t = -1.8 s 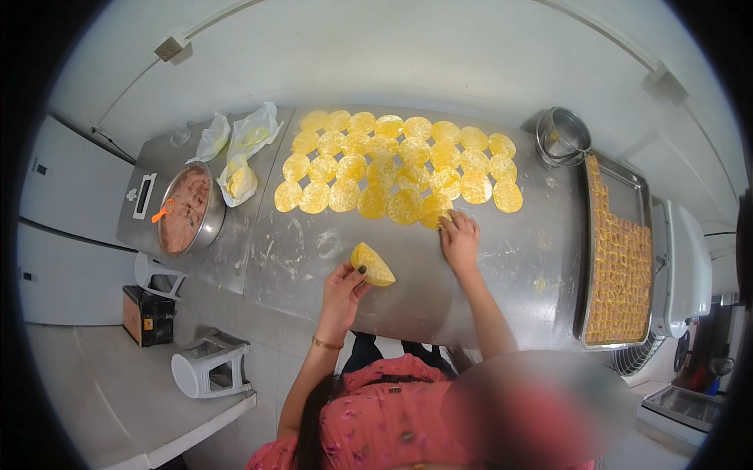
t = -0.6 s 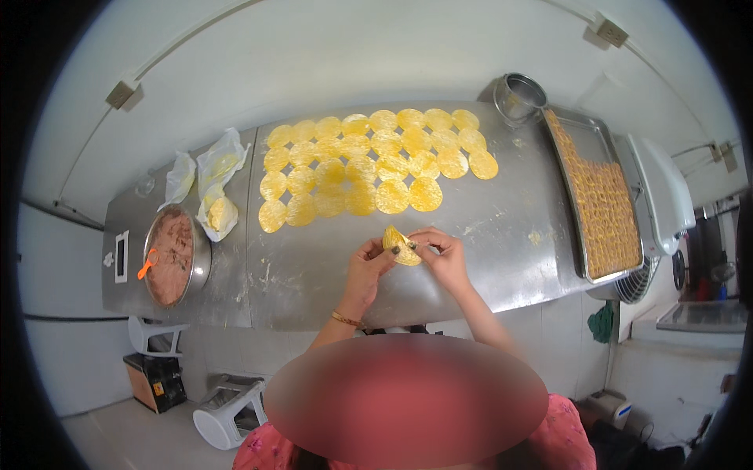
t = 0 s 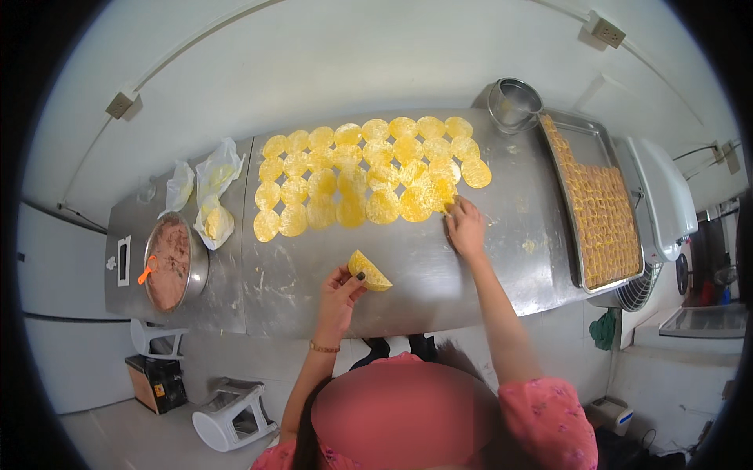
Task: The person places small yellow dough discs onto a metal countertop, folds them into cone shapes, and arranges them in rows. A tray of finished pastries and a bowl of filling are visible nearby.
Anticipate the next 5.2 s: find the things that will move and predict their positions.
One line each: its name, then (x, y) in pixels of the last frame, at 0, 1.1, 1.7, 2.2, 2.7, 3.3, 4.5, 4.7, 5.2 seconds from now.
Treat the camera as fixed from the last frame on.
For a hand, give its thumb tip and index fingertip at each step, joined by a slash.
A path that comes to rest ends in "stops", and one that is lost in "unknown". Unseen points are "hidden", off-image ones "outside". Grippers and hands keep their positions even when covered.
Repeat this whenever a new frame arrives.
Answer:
stack of yellow dough discs: (368, 273) (328, 254) (303, 255) (314, 261) (334, 256) (336, 262) (391, 272) (397, 266) (406, 273)
yellow dough disc: hidden hidden hidden hidden hidden hidden (445, 260) (469, 232) (481, 196)
left hand: (359, 276)/(358, 267) (310, 261)/(314, 243) (280, 258)/(292, 250) (293, 265)/(306, 255) (311, 259)/(325, 249) (319, 261)/(331, 253) (376, 275)/(379, 265) (383, 270)/(385, 260) (395, 281)/(393, 271)
right hand: (452, 215)/(456, 203) (419, 279)/(430, 266) (413, 284)/(427, 274) (415, 288)/(426, 275) unknown

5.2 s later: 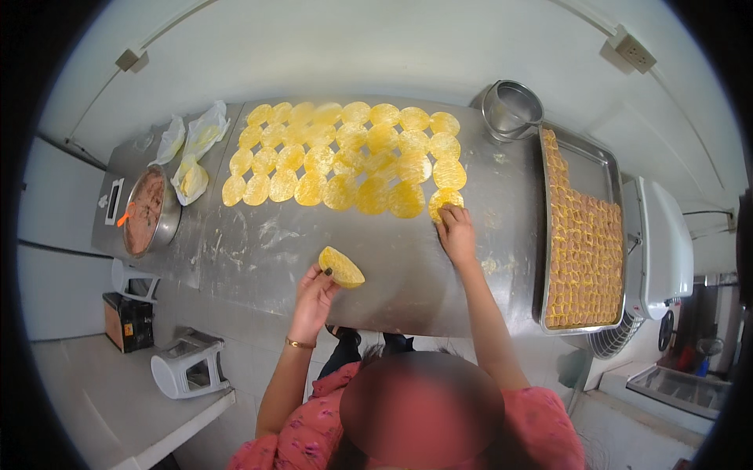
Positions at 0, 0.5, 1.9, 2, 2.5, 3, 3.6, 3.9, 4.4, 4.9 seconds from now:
stack of yellow dough discs: (341, 268) (335, 264) (209, 258) (200, 255) (193, 256) (194, 261) (210, 274) (210, 262) (210, 250) (200, 250)
yellow dough disc: hidden hidden (216, 244) (224, 230) (236, 220) stops
yellow dough disc: hidden hidden hidden hidden hidden hidden hidden hidden (211, 240) (252, 215)
left hand: (327, 273)/(329, 262) (320, 268)/(321, 257) (202, 261)/(205, 254) (195, 260)/(198, 254) (186, 261)/(189, 253) (189, 266)/(189, 258) (204, 279)/(204, 270) (207, 270)/(208, 263) (203, 255)/(204, 248) (195, 252)/(195, 247)
right hand: (444, 219)/(446, 206) (437, 215)/(438, 207) (227, 238)/(225, 236) (235, 222)/(235, 218) (246, 233)/(245, 224) (248, 228)/(245, 223) (245, 226)/(241, 222) (222, 263)/(218, 255) (230, 234)/(227, 232) (265, 231)/(268, 224)

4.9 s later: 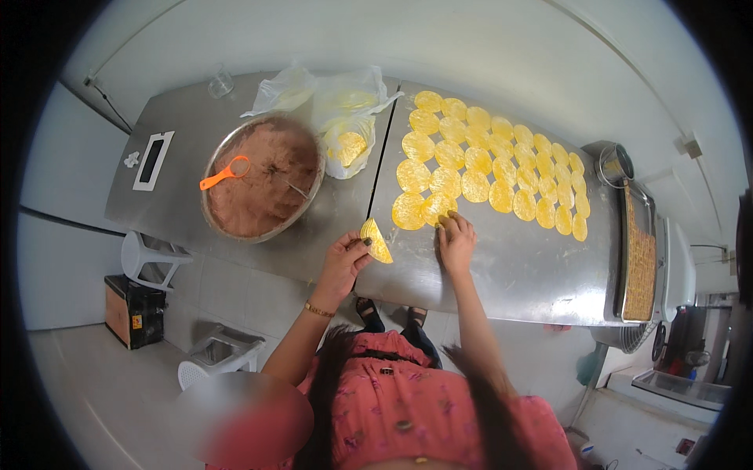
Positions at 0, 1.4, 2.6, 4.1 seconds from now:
stack of yellow dough discs: (375, 242) (427, 257) (428, 273) (455, 252)
yellow dough disc: hidden (439, 269) (481, 215) (475, 217)
left hand: (365, 244)/(364, 237) (431, 269)/(426, 257) (420, 276)/(417, 265) (444, 255)/(444, 247)
right hand: (441, 228)/(445, 221) (450, 259)/(446, 256) (492, 214)/(490, 201) (464, 260)/(468, 249)

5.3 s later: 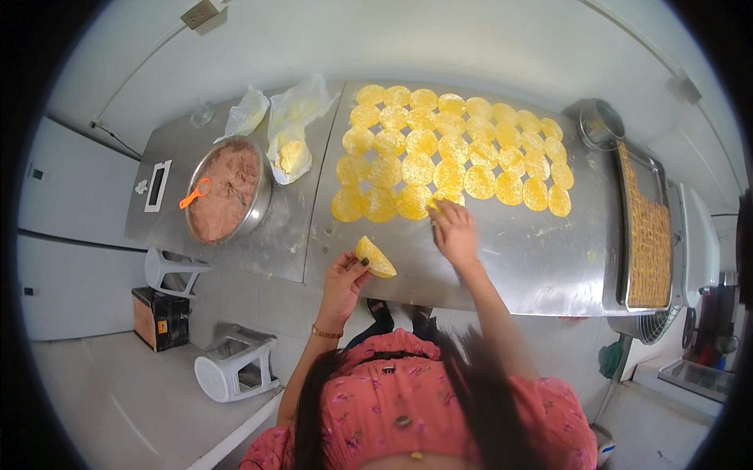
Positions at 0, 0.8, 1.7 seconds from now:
stack of yellow dough discs: (374, 258) (359, 248) (441, 245)
left hand: (363, 262)/(362, 251) (349, 247)/(352, 240) (429, 245)/(428, 233)
right hand: (438, 224)/(434, 211) (452, 226)/(453, 216) (450, 245)/(445, 237)

